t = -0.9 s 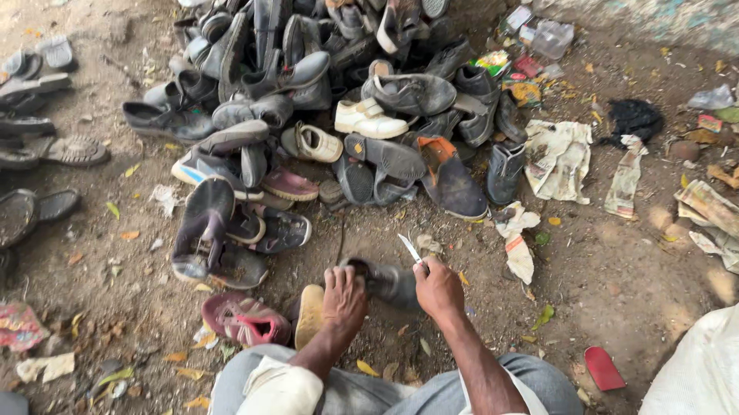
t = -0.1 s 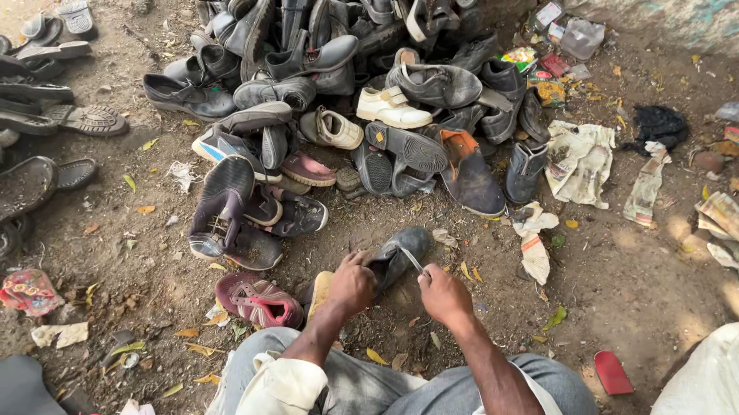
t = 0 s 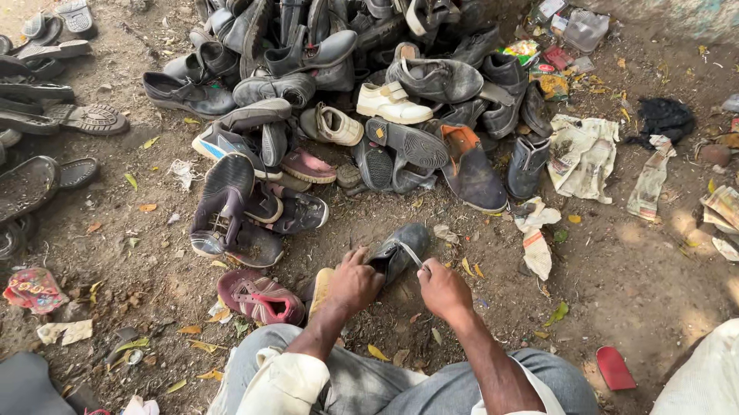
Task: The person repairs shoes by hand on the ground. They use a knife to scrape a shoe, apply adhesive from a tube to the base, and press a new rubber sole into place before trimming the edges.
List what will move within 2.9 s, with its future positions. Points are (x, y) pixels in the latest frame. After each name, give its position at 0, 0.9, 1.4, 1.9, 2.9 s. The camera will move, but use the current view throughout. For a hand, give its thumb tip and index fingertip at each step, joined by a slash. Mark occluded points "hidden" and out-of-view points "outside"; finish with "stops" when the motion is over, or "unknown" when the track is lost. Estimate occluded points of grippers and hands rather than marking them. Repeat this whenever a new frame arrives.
small knife: (415, 257) (413, 260) (484, 362) stops
right hand: (421, 273)/(425, 277) (420, 271)/(423, 272) (409, 306)/(410, 302) (399, 296)/(401, 296) (403, 295)/(406, 294)

